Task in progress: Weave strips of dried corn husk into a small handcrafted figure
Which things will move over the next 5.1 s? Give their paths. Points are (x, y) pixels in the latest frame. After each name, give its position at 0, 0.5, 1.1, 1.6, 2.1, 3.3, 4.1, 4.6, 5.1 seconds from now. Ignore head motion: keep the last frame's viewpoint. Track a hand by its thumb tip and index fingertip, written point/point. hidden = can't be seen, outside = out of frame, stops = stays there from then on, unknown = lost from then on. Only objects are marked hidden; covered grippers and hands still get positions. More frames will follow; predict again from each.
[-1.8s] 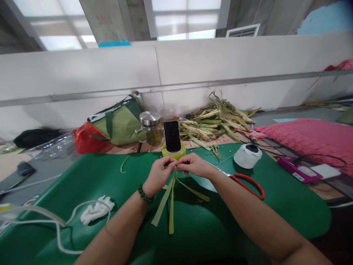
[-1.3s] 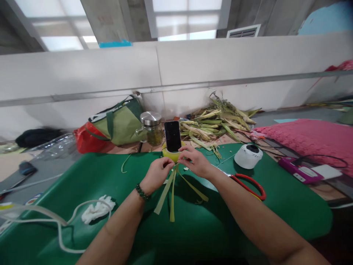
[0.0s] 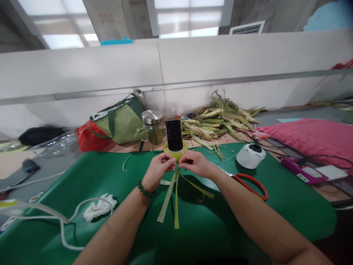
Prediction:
left hand: (179, 158)/(173, 161) (177, 164)/(175, 169) (181, 165)/(177, 163) (181, 163)/(178, 164) (181, 162)/(176, 162) (180, 165)/(179, 167) (179, 165)/(177, 167) (181, 162)/(174, 163) (181, 167)/(179, 169)
right hand: (178, 165)/(180, 167) (180, 165)/(181, 167) (179, 162)/(182, 164) (180, 157)/(184, 162) (184, 163)/(180, 160) (181, 163)/(178, 163) (181, 163)/(179, 165) (180, 165)/(179, 167) (180, 162)/(174, 162)

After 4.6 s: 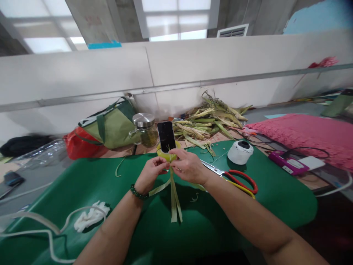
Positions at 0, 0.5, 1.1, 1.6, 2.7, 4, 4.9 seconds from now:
left hand: (173, 163)/(166, 165) (173, 168)/(172, 171) (169, 163)/(170, 169) (168, 161)/(168, 168) (169, 163)/(170, 171) stops
right hand: (172, 166)/(172, 169) (173, 163)/(166, 164) (172, 160)/(172, 165) (173, 158)/(171, 160) (169, 164)/(172, 167) (174, 161)/(173, 162) (172, 165)/(173, 167)

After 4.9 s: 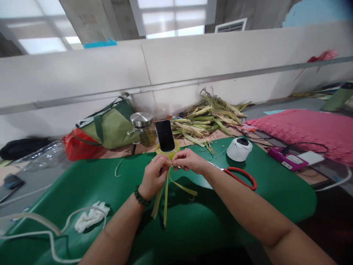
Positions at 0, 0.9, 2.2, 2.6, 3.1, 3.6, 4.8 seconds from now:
left hand: (168, 163)/(170, 168) (167, 163)/(170, 168) (170, 165)/(172, 172) (169, 165)/(168, 170) (170, 166)/(169, 173) (179, 169)/(172, 174) (176, 175)/(180, 178)
right hand: (171, 164)/(172, 166) (175, 159)/(174, 160) (172, 162)/(175, 166) (176, 151)/(178, 156) (175, 150)/(178, 155) (172, 154)/(179, 158) (176, 152)/(179, 156)

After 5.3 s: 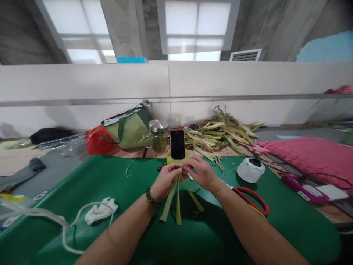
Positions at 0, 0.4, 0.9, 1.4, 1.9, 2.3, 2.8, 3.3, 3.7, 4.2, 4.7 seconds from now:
woven corn husk figure with loose strips: (179, 188) (181, 186) (182, 187) (183, 186) (183, 187) (181, 184) (182, 183) (182, 181) (183, 183) stops
scissors with red and yellow handles: (242, 194) (242, 194) (242, 194) (242, 194) (242, 194) (242, 194) (235, 193) (252, 210) (261, 222) (220, 207) (217, 201)
left hand: (186, 169)/(185, 168) (187, 170)/(182, 170) (190, 172)/(182, 172) (186, 168)/(182, 170) (187, 170)/(183, 173) (185, 167)/(181, 171) (182, 164)/(178, 167) (180, 164)/(178, 166) (183, 165)/(180, 167) stops
right hand: (186, 165)/(184, 167) (183, 167)/(184, 168) (182, 166)/(187, 171) (185, 167)/(185, 171) (184, 169)/(186, 173) (187, 163)/(186, 161) (256, 205)/(244, 194) (255, 220)/(246, 201) (253, 244)/(237, 200) (208, 215)/(216, 202) (208, 206)/(216, 198)

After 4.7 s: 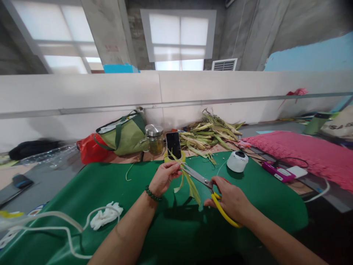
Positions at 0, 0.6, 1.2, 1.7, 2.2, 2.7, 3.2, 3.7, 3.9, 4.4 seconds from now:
woven corn husk figure with loose strips: (185, 177) (187, 183) (184, 184) (176, 177) (179, 179) (180, 179) stops
scissors with red and yellow handles: (213, 190) (210, 184) (220, 178) (211, 180) stops
thin corn husk strip: hidden (212, 159) (212, 159) (212, 159) (209, 156) (205, 145) (205, 144) (204, 142) stops
left hand: (182, 164)/(180, 166) (186, 171)/(182, 171) (184, 168)/(182, 169) (178, 162)/(176, 162) (181, 164)/(179, 165) stops
right hand: (206, 195)/(212, 188) (203, 189)/(209, 178) (212, 177)/(219, 177) (216, 180)/(213, 176) (210, 153)/(209, 149) (206, 144)/(210, 141) (204, 141)/(206, 140) stops

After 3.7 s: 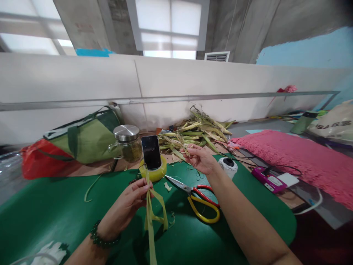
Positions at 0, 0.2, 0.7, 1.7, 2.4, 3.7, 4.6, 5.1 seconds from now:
thin corn husk strip: (185, 151) (185, 150) (186, 149) (186, 151) (185, 151) (187, 153) (198, 163) (193, 169)
right hand: (186, 151)/(190, 149) (187, 151)/(191, 149) (185, 149)/(191, 147) (189, 150)/(187, 155) (185, 150)/(188, 151) (186, 150)/(189, 146) (204, 161)/(201, 159) (148, 198)/(153, 190)

